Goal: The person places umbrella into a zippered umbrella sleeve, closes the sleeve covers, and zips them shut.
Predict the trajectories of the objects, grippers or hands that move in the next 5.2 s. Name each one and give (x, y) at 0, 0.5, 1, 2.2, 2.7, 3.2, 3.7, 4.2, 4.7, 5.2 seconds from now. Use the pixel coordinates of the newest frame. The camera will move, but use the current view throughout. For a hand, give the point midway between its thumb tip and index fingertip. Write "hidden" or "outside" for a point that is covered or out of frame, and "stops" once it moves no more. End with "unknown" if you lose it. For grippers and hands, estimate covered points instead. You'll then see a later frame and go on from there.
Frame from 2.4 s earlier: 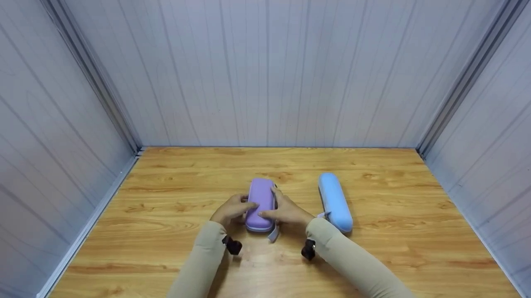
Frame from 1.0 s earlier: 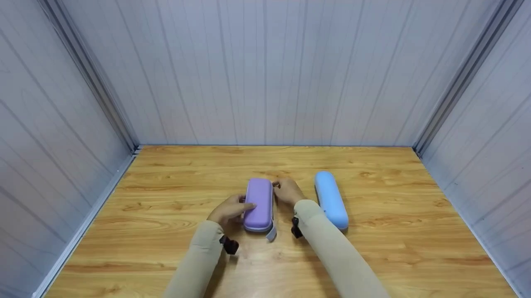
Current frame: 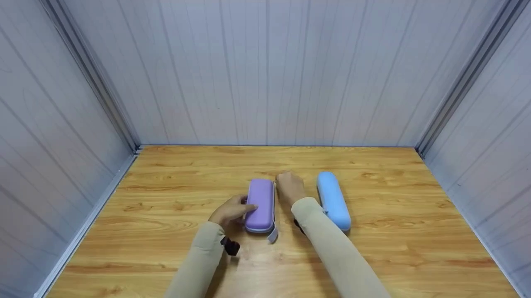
right hand: (276, 181) (273, 180) (268, 179) (264, 177) (261, 177) (261, 178) (265, 185) (267, 198) stops

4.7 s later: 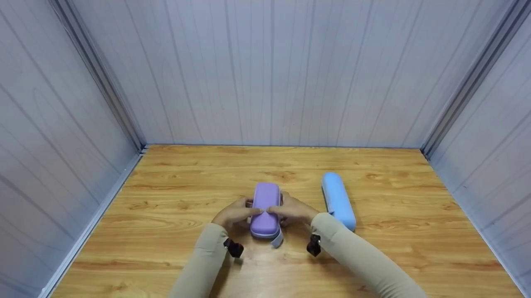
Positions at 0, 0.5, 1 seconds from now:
left hand: (258, 206) (259, 196) (260, 184)

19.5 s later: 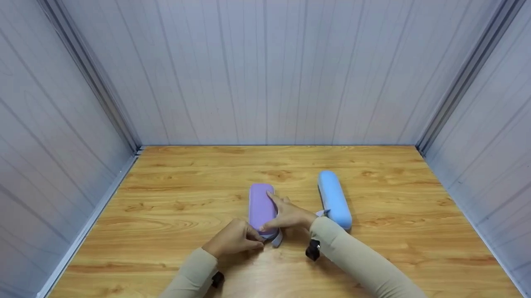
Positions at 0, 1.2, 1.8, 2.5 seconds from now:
left hand: (260, 245) (250, 212) (250, 196) (254, 198)

